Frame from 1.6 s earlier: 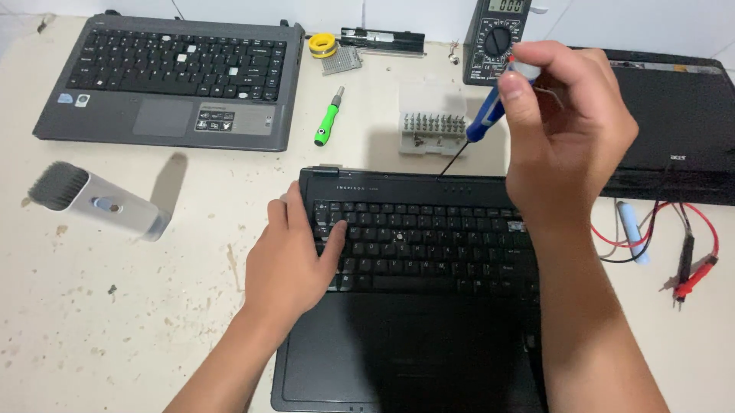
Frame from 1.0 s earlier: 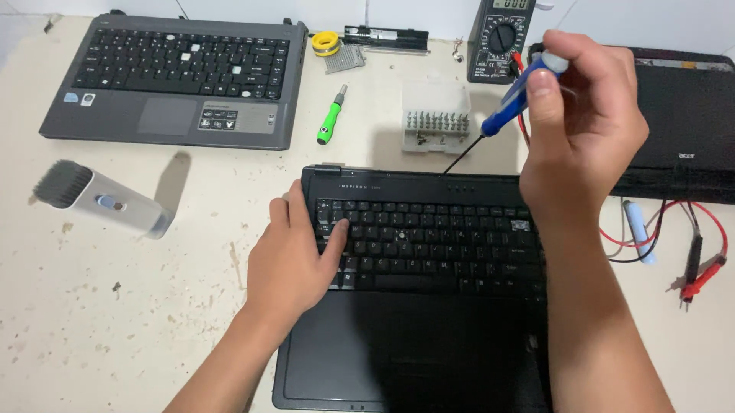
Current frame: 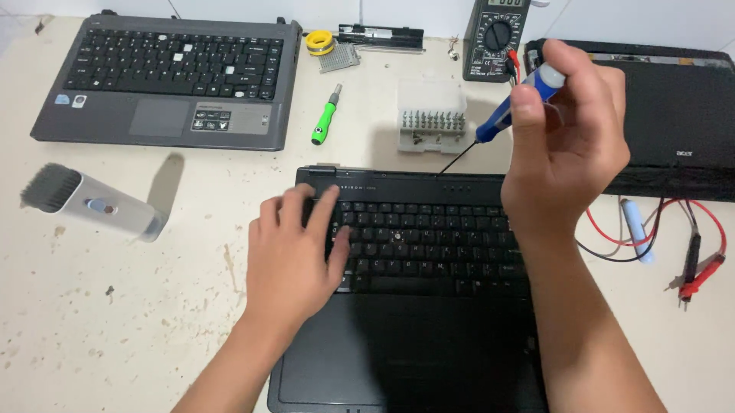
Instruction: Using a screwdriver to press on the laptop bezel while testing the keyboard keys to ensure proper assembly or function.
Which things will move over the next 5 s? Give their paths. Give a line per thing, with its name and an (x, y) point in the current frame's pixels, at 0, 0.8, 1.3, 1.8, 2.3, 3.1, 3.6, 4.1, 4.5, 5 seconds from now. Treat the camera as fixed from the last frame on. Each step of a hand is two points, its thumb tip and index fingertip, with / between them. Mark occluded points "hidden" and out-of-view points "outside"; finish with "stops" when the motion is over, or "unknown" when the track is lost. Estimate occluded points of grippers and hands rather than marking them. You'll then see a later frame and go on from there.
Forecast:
left hand: (344, 231)/(333, 188) (354, 239)/(353, 206) stops
right hand: (528, 86)/(550, 51) (532, 96)/(555, 48) (518, 102)/(553, 54) (529, 103)/(562, 54) (539, 99)/(570, 55) (531, 94)/(567, 50) (528, 102)/(561, 59) (520, 98)/(554, 65) (516, 99)/(553, 67) (524, 102)/(564, 57)

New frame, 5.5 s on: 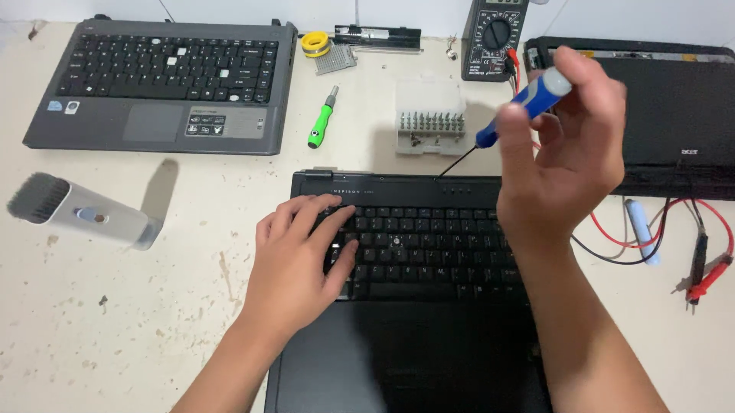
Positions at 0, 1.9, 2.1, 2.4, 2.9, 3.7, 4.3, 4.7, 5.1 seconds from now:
right hand: (514, 103)/(562, 61) (511, 96)/(559, 51) (516, 96)/(563, 53) (538, 98)/(574, 51) (534, 96)/(566, 55) (496, 109)/(548, 63) (509, 105)/(561, 54) (518, 102)/(566, 48) (511, 104)/(560, 50)

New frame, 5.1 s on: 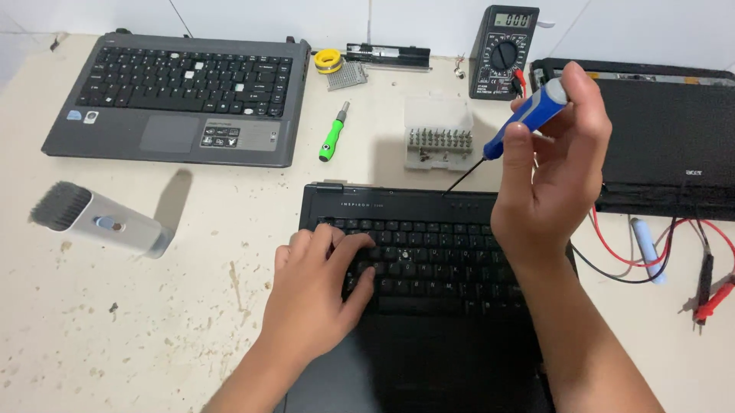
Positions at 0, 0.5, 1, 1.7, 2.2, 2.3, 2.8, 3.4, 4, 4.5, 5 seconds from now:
right hand: (521, 125)/(568, 77) (520, 125)/(562, 80) (505, 129)/(545, 103) (509, 124)/(548, 94) (529, 121)/(560, 82) (530, 122)/(557, 82) (528, 119)/(554, 80) (533, 121)/(585, 70) (538, 123)/(574, 79) (538, 126)/(573, 75) (525, 124)/(569, 77)

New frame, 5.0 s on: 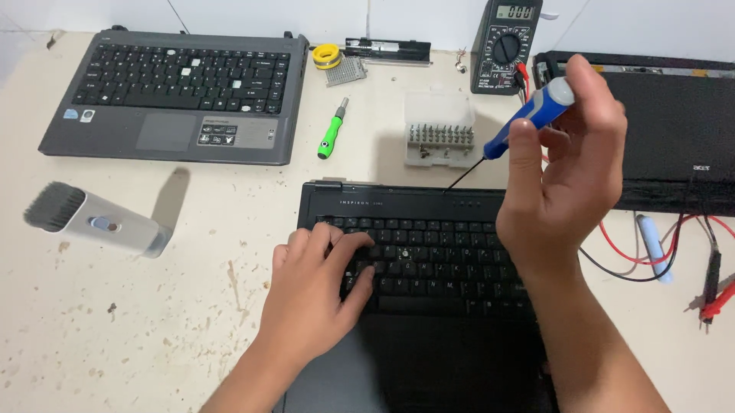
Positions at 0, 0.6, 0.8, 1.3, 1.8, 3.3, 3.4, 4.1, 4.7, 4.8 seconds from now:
right hand: (528, 120)/(574, 70) (532, 120)/(566, 81) (534, 121)/(568, 78) (547, 117)/(579, 73) (526, 118)/(560, 85) (538, 120)/(562, 69) (535, 119)/(555, 68) (519, 119)/(561, 76) (546, 119)/(564, 74) (535, 118)/(564, 78)

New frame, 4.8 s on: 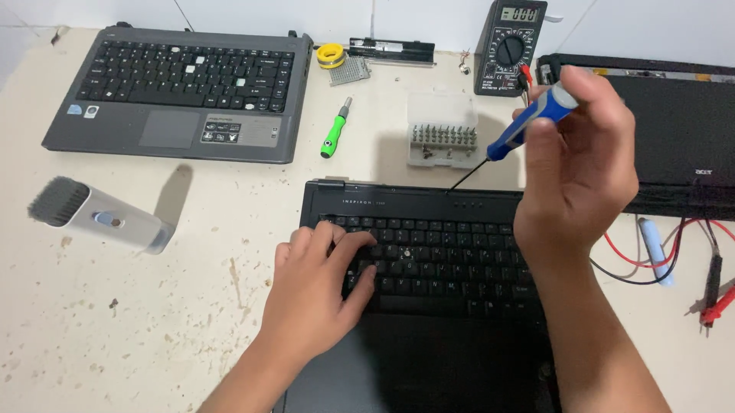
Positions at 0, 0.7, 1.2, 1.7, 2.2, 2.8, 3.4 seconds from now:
right hand: (541, 118)/(570, 78) (544, 119)/(569, 77) (539, 116)/(572, 74) (525, 118)/(564, 80) (527, 118)/(562, 82) (538, 125)/(581, 67) (544, 116)/(574, 83)

